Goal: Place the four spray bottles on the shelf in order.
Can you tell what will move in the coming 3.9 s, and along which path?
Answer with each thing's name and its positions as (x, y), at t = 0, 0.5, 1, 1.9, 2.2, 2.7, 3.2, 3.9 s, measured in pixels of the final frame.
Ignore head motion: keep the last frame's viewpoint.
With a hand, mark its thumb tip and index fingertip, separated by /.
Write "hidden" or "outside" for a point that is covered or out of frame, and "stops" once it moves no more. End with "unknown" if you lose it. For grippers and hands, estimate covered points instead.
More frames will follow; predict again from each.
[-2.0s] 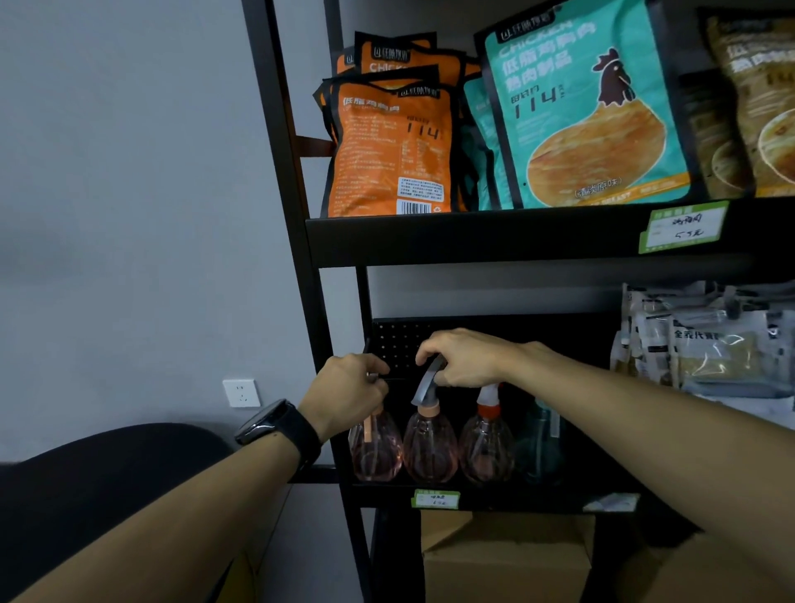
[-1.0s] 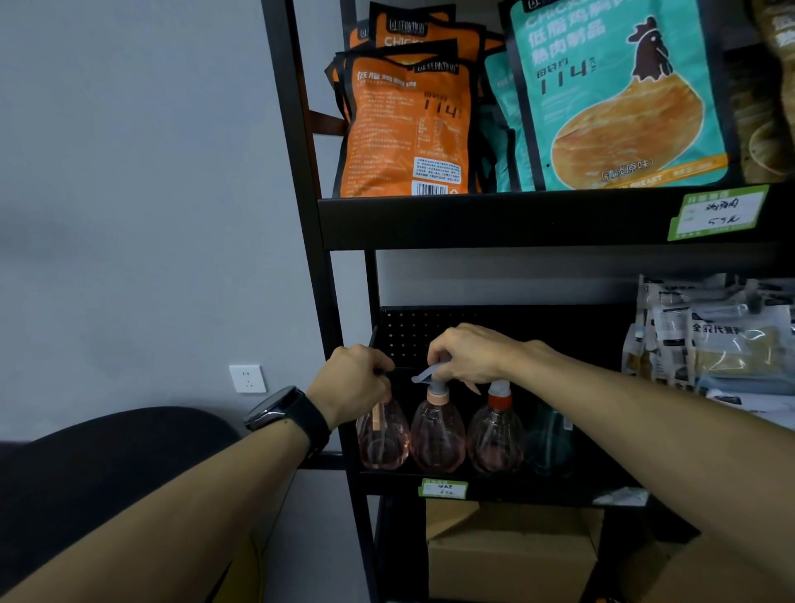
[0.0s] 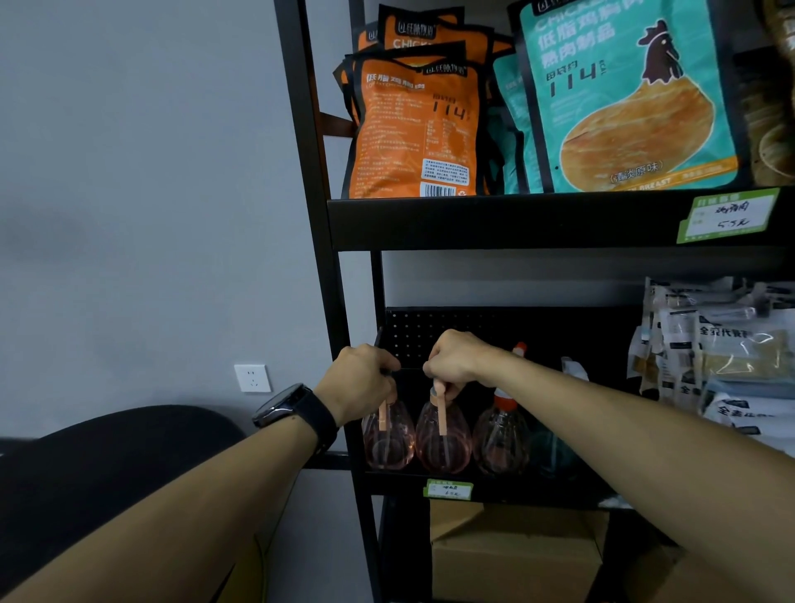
left hand: (385, 376)/(397, 364) (392, 375)/(401, 357) (439, 351)/(443, 335) (454, 376)/(454, 370) (455, 377)/(454, 374) (456, 377)/(455, 371) (455, 378)/(453, 375) (480, 360)/(480, 342)
right hand: (436, 371)/(432, 384) (428, 356)/(432, 367) (506, 332)/(481, 328) (506, 389)/(500, 379) (502, 382)/(504, 378) (501, 368)/(500, 372) (503, 370)/(504, 379) (550, 318)/(561, 330)

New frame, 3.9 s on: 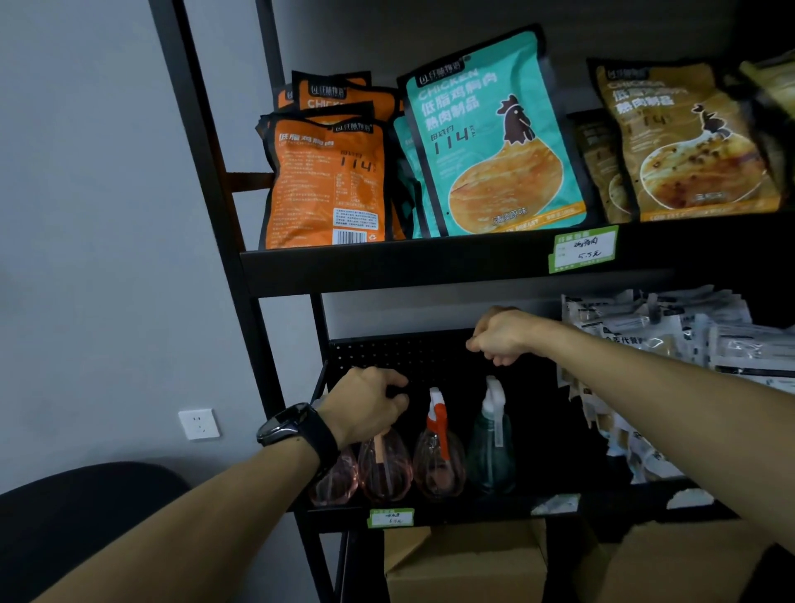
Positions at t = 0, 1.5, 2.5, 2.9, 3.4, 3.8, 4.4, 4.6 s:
left hand: (404, 388)/(406, 370) (452, 415)/(443, 396) (426, 376)/(413, 353) (348, 373)/(336, 351) (111, 435)/(109, 413) outside outside outside
right hand: (467, 342)/(480, 352) (493, 396)/(492, 396) (427, 359)/(429, 336) (369, 367)/(372, 346) (165, 431)/(178, 415) outside outside outside

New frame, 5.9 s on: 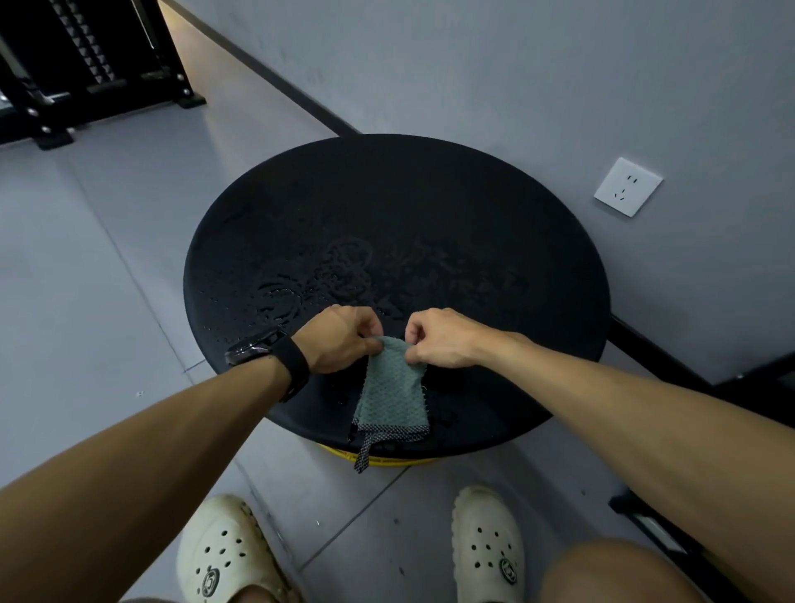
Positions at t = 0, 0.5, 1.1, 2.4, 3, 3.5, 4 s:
green cleaning cloth: (393, 390) (439, 324) outside hidden hidden hidden hidden
left hand: (381, 343)/(377, 341) (419, 292)/(429, 290) outside/(771, 75) unknown
right hand: (407, 358)/(407, 351) (455, 316)/(449, 311) outside unknown

